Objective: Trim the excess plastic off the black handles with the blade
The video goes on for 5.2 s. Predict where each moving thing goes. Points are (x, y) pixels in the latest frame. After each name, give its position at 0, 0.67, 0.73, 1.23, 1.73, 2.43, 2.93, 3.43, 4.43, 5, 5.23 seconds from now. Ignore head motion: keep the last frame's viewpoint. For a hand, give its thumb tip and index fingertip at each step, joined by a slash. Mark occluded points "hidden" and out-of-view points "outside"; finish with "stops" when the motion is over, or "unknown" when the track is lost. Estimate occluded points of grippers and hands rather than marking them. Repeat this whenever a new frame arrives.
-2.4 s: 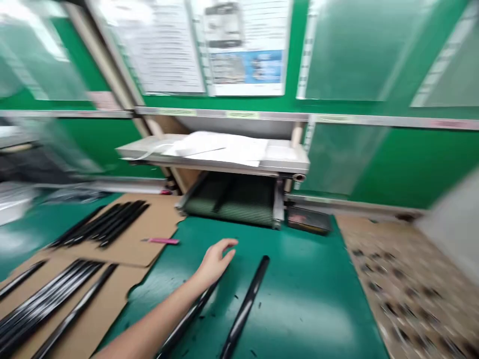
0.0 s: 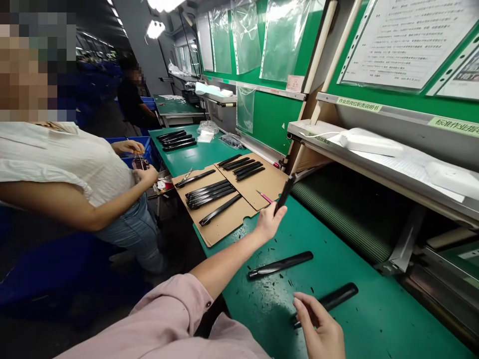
long black plastic handle: (281, 201) (279, 261) (281, 261) (338, 302) (262, 248) (250, 223) (296, 233) (288, 262) (302, 255) (303, 265) (302, 266)
long black plastic handle: (281, 265) (281, 265) (281, 265) (343, 297) hidden hidden (344, 306) stops
long black plastic handle: (327, 303) (326, 300) (324, 296) (323, 275) (321, 255) hidden hidden outside stops
pink craft knife: (266, 197) (266, 197) (266, 197) (266, 197) (266, 197) (293, 218) (313, 244) (353, 296) (343, 282) (339, 293) (338, 294)
left hand: (285, 209)/(279, 216) (278, 274)/(275, 261) (279, 273)/(276, 262) (339, 322)/(332, 300) (269, 240)/(270, 253) (260, 221)/(256, 218) (299, 229)/(290, 214) (322, 299)/(328, 284) (313, 267)/(327, 261) (313, 281)/(329, 269) (312, 283)/(326, 268)
right hand: (299, 299)/(295, 298) (308, 296)/(333, 294) (311, 298)/(335, 293) unknown

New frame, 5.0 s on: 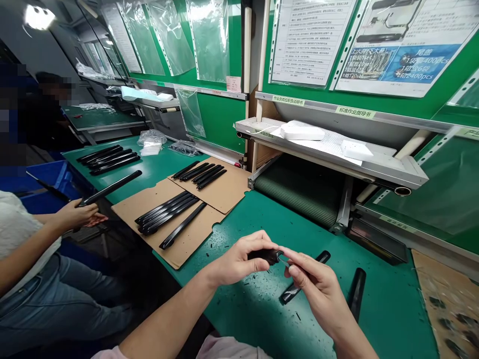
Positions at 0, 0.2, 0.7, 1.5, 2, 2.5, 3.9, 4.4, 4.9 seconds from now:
long black plastic handle: (262, 256) (261, 257) (253, 244) (255, 244) (281, 253) (250, 224) (251, 228) (254, 231) (250, 231)
pink craft knife: (299, 267) (298, 269) hidden hidden (298, 281) (280, 308) (283, 283) (281, 282) (277, 269)
left hand: (271, 267)/(284, 251) (271, 269)/(282, 251) (265, 251)/(268, 239) (266, 252)/(271, 239) (279, 259)/(267, 219) (262, 217)/(258, 211) (254, 215)/(256, 214) (253, 216)/(259, 218) (258, 224)/(256, 221)
right hand: (291, 269)/(283, 249) (288, 270)/(282, 249) (289, 251)/(279, 237) (289, 253)/(278, 241) (286, 264)/(285, 244) (270, 278)/(261, 273) (244, 291)/(268, 297) (263, 281)/(262, 270) (265, 259)/(269, 272)

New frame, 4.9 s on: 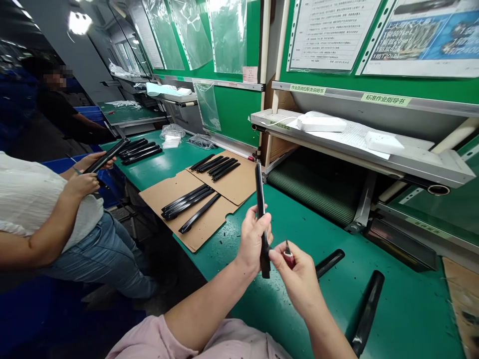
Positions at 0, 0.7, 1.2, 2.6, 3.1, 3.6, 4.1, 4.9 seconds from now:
long black plastic handle: (262, 219) (246, 224) (233, 251) (259, 228) (267, 242) (274, 251) (267, 239) (263, 242)
pink craft knife: (288, 258) (314, 238) (304, 243) hidden (293, 244) (336, 193) (310, 250) (309, 262)
left hand: (270, 213)/(268, 211) (271, 224)/(272, 229) (272, 231)/(274, 228) (257, 204)/(269, 216) (266, 211)/(278, 227) (279, 239)/(284, 255) (270, 243)/(264, 245) (270, 246)/(262, 250)
right hand: (277, 248)/(280, 261) (295, 234)/(291, 236) (295, 237)/(294, 226) (286, 252)/(275, 242) (289, 244)/(288, 234) (338, 189)/(325, 191) (288, 257)/(291, 244) (282, 274)/(304, 272)

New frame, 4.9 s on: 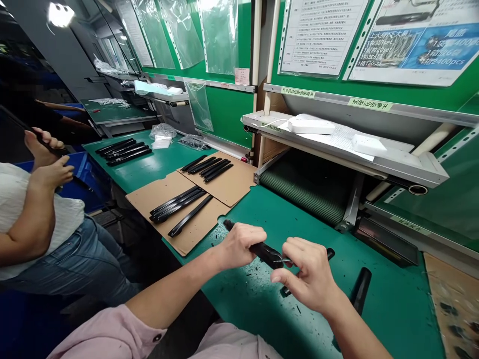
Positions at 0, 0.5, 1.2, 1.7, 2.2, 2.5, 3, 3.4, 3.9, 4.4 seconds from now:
long black plastic handle: (253, 244) (255, 255) (258, 250) (258, 229) (252, 220) (255, 218) (263, 232) (269, 243) (268, 247) (266, 251)
pink craft knife: (297, 263) (287, 233) (294, 243) (268, 271) (288, 274) (283, 269) (291, 230) (326, 206) (323, 221) (321, 219)
left hand: (261, 248)/(252, 253) (266, 260)/(264, 261) (265, 257)/(265, 259) (254, 206)/(263, 207) (252, 196)/(261, 196) (254, 197)/(263, 196) (263, 209)/(274, 202) (268, 221)/(282, 216) (270, 227)/(285, 222) (267, 232)/(281, 227)
right hand: (271, 277)/(293, 273) (265, 239)/(282, 240) (278, 238)/(281, 251) (254, 265)/(259, 271) (244, 288)/(266, 282) (272, 270)/(268, 260) (286, 229)/(285, 221) (314, 203)/(318, 194) (307, 214)/(307, 208) (322, 211)/(309, 213)

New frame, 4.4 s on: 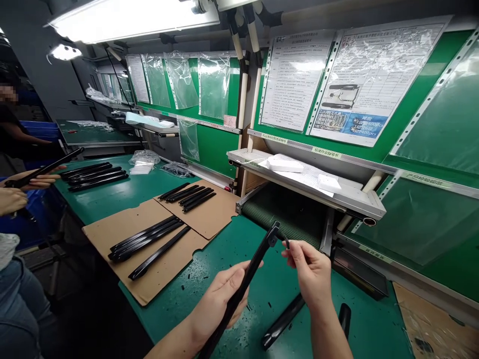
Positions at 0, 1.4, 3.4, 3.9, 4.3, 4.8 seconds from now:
long black plastic handle: (242, 289) (191, 244) (215, 274) (220, 264) (230, 267) (244, 270)
pink craft knife: (293, 251) (270, 308) (305, 272) (298, 271) (293, 271) (286, 270)
left hand: (244, 267)/(259, 262) (210, 254)/(208, 224) (226, 262)/(225, 245) (224, 246)/(229, 239) (226, 256)/(230, 229) (231, 280)/(244, 269)
right hand: (293, 243)/(284, 246) (240, 302)/(237, 303) (291, 265)/(296, 272) unknown

